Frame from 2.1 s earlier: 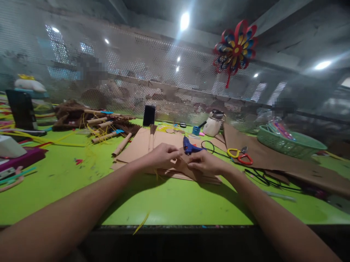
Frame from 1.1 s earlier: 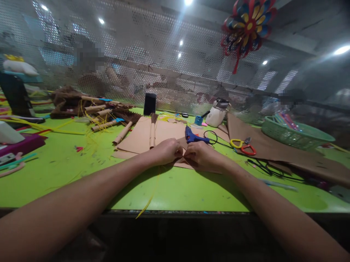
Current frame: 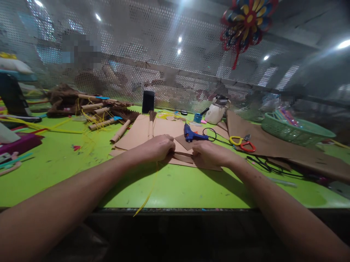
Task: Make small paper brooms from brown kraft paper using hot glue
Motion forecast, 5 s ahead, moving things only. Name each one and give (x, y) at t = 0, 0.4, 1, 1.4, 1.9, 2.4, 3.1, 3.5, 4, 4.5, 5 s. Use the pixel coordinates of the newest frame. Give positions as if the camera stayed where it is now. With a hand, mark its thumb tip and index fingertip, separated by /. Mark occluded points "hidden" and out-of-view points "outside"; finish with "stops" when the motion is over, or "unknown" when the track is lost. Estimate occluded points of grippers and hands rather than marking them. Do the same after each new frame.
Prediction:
small rolled kraft paper piece: (183, 153) (181, 152) (182, 153) (181, 152) (180, 140) (180, 145) (184, 145) (184, 146) (185, 147) (183, 149) (188, 141)
right hand: (197, 156)/(198, 158) (189, 154)/(188, 155) (189, 158)/(189, 156) (192, 156)/(191, 157) (187, 148)/(186, 151) (182, 149)/(181, 148) (185, 148)/(187, 149) (187, 148)/(189, 153) (189, 147)/(197, 151) (191, 148)/(196, 152) (202, 133)/(198, 134)

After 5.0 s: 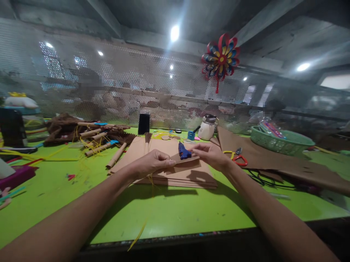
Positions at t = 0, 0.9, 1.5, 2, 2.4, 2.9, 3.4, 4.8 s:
small rolled kraft paper piece: (182, 162) (178, 169) (178, 172) (179, 174) (181, 175) stops
left hand: (176, 163)/(166, 173) (179, 171)/(181, 173) (176, 172)/(175, 176) (179, 174)/(179, 177) (178, 173)/(177, 178) (173, 175)/(171, 178) (170, 175)/(168, 177) (170, 177)/(169, 177)
right hand: (194, 153)/(191, 154) (181, 175)/(179, 177) (181, 175)/(183, 178) (182, 176)/(183, 179) (186, 178)/(188, 179) (190, 178)/(192, 177) stops

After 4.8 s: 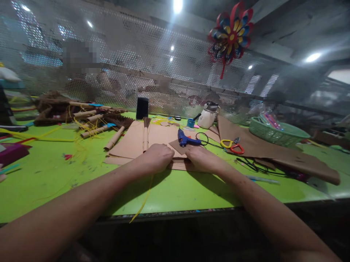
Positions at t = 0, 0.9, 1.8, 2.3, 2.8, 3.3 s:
small rolled kraft paper piece: (180, 158) (178, 151) (180, 151) (181, 146) (185, 140) (185, 148)
left hand: (168, 161)/(168, 161) (182, 153)/(174, 162) (177, 154)/(167, 160) (174, 147)/(169, 155) (177, 148)/(176, 152) (180, 156)/(177, 161)
right hand: (189, 162)/(189, 161) (183, 154)/(180, 149) (187, 150)/(193, 153) (195, 134)/(192, 142) (194, 145)/(185, 132) (192, 149)/(189, 146)

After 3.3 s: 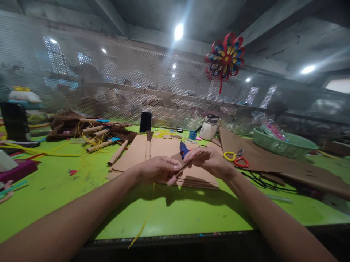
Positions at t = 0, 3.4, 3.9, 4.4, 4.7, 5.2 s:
small rolled kraft paper piece: (186, 163) (183, 174) (183, 175) (183, 174) (181, 174) (177, 159)
left hand: (182, 171)/(179, 177) (175, 176)/(171, 178) (175, 178)/(174, 179) (175, 177)/(173, 178) (173, 175)/(172, 177) (178, 160)/(173, 174)
right hand: (194, 164)/(191, 161) (192, 179)/(194, 178) (192, 180)/(195, 179) (194, 169)/(190, 169) (189, 175)/(188, 179) (186, 163)/(186, 169)

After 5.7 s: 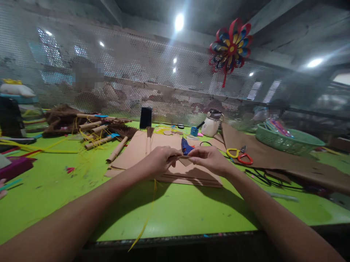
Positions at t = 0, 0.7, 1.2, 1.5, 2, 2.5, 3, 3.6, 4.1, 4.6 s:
small rolled kraft paper piece: (184, 157) (186, 158) (185, 160) (186, 160) (188, 156) (190, 155) (190, 154) (187, 155) (186, 157) (185, 160)
left hand: (178, 159)/(185, 156) (181, 160)/(185, 158) (187, 163)/(186, 167) (184, 162)/(183, 167) (183, 158)/(186, 159) (185, 159)/(188, 155) (183, 158)/(188, 153) (184, 157)/(181, 162) (182, 165)/(179, 169) (185, 162)/(186, 170)
right hand: (190, 160)/(188, 158) (192, 159)/(191, 160) (188, 161)/(187, 164) (189, 160)/(189, 163) (196, 158)/(191, 155) (199, 158)/(193, 153) (200, 157)/(194, 152) (196, 154)/(199, 156) (198, 148)/(202, 153) (196, 149)/(199, 156)

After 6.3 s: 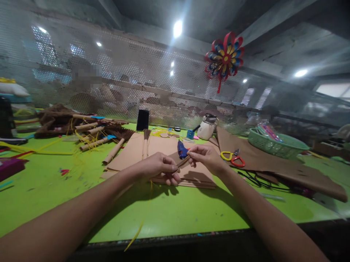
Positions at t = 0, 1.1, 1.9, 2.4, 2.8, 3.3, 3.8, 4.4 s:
small rolled kraft paper piece: (181, 163) (174, 150) (163, 141) (162, 140) (163, 141) stops
yellow and red scissors: (233, 157) (233, 157) hidden hidden hidden (237, 154) (241, 164) (240, 167)
left hand: (181, 169)/(178, 174) (178, 158)/(174, 159) (169, 146)/(166, 144) (166, 142)/(163, 144) (167, 144)/(165, 144) (167, 144)/(165, 143) (169, 146)/(167, 146) (169, 146)/(167, 147)
right hand: (191, 154)/(188, 155) (202, 139)/(199, 144) unknown

